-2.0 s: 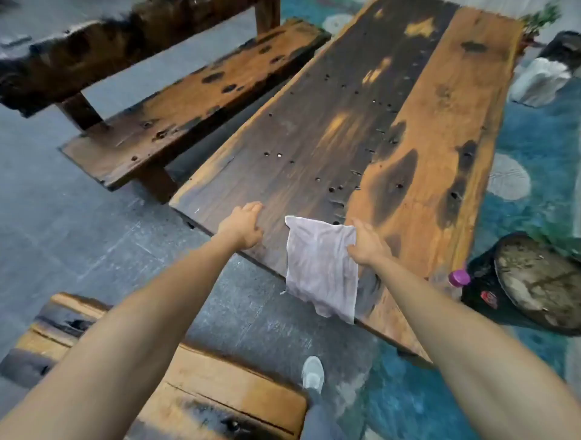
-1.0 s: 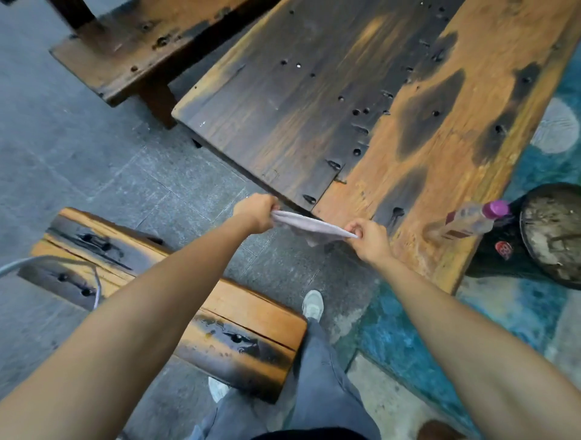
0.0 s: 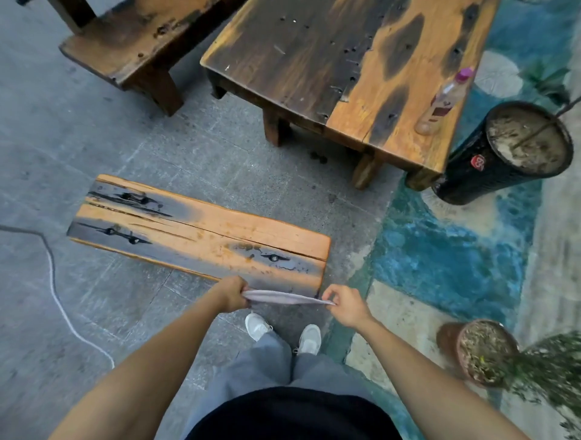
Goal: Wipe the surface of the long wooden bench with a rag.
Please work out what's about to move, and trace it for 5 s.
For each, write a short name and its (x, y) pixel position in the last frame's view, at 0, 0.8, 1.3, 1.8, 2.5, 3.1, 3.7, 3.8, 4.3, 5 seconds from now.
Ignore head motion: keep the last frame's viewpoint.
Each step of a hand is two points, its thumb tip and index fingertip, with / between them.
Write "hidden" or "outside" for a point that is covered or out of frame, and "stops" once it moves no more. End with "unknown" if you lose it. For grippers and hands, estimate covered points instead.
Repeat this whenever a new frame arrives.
light gray rag: (285, 298) (271, 329) (254, 321) (276, 281) (295, 256) (173, 226) (106, 215) (107, 216) (175, 242) (301, 259)
left hand: (252, 308)/(245, 301) (239, 320)/(235, 315) (219, 309)/(217, 306) (243, 257)/(245, 254) (288, 262)/(285, 247) (165, 217)/(158, 205) (80, 198)/(75, 192) (81, 204)/(74, 198) (174, 241)/(161, 235) (299, 264)/(294, 253)
right hand: (333, 308)/(324, 306) (308, 361)/(303, 351) (292, 349)/(288, 342) (319, 284)/(316, 281) (297, 256)/(306, 244) (174, 213)/(186, 200) (88, 191)/(90, 178) (86, 197)/(84, 186) (179, 237)/(172, 224) (310, 263)/(316, 248)

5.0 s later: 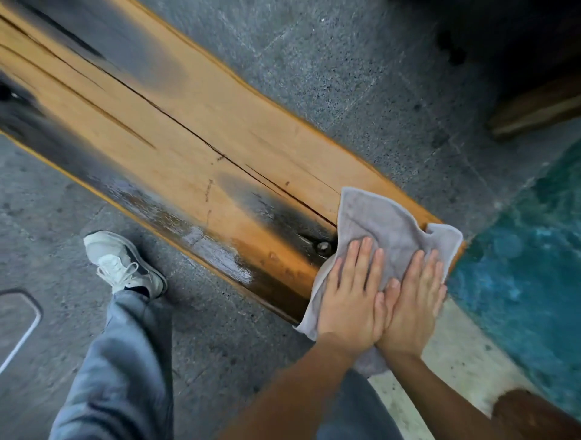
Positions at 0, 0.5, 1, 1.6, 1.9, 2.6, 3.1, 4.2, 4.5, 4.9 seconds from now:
light gray rag: (381, 268) (342, 232) (249, 138) (145, 102) (121, 105) outside outside outside outside outside
left hand: (379, 285)/(371, 249) (354, 204)/(362, 168) (232, 125)/(236, 90) (115, 66)/(119, 24) (100, 115)/(91, 78) outside outside outside outside outside
right hand: (398, 282)/(426, 256) (379, 210)/(407, 191) (258, 122)/(273, 96) (144, 63)/(160, 32) (132, 110)/(141, 72) outside outside outside outside outside

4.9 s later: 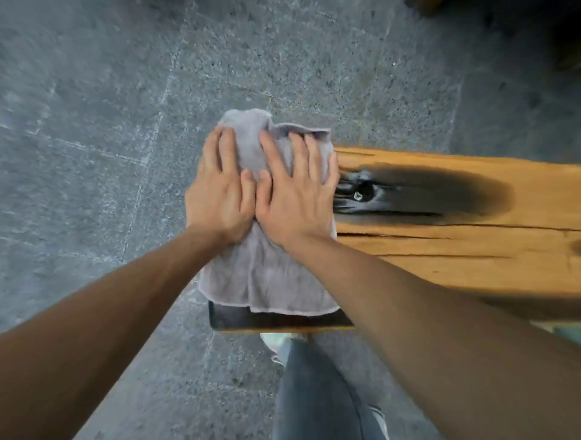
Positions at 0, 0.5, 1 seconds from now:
light gray rag: (268, 216) (255, 209) outside
left hand: (249, 169)/(224, 134) (244, 141)/(233, 155) outside
right hand: (266, 176)/(269, 136) (262, 137)/(276, 143) outside/(96, 128)

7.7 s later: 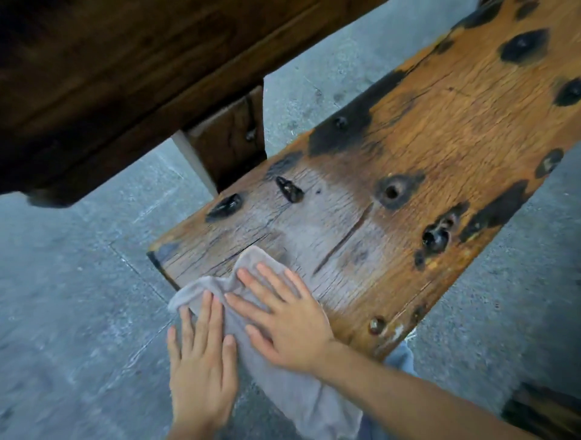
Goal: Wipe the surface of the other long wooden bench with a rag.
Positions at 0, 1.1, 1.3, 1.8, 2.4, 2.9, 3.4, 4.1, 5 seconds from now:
light gray rag: hidden (469, 150) (454, 223) (476, 168) (515, 40) (492, 149) (541, 104) outside (521, 65)

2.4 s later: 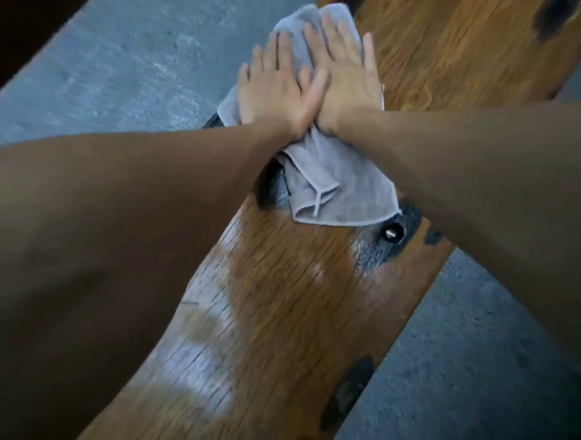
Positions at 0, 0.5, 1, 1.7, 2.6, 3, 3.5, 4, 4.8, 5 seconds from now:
light gray rag: (318, 122) (240, 398) (344, 262) (434, 76) (303, 199) (339, 64) (411, 184) (463, 104) outside outside
left hand: (313, 69)/(280, 37) (237, 383)/(210, 333) (356, 229)/(346, 179) (440, 33)/outside (274, 163)/(236, 132) outside/(291, 32) (404, 172)/(369, 131) (474, 85)/(436, 65) outside outside
right hand: (307, 70)/(315, 26) (258, 373)/(283, 322) (365, 228)/(373, 179) (451, 38)/outside (295, 161)/(269, 129) outside/(323, 13) (424, 168)/(429, 130) (484, 77)/(464, 44) outside outside

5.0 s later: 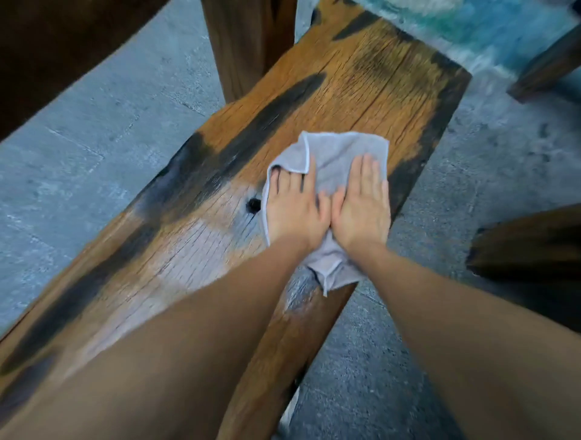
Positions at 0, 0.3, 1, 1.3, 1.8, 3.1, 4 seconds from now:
light gray rag: (327, 204) (227, 351) (224, 229) (285, 152) (366, 60) (333, 221) (370, 73)
left hand: (323, 192)/(305, 162) (209, 346)/(181, 304) (210, 190)/(176, 158) (278, 113)/(250, 101) (371, 13)/outside (335, 199)/(303, 173) (378, 38)/(347, 10)
right hand: (343, 189)/(362, 160) (235, 330)/(256, 284) (219, 191)/(202, 156) (285, 113)/(264, 87) (379, 8)/(373, 0) (350, 195)/(332, 164) (380, 35)/(380, 9)

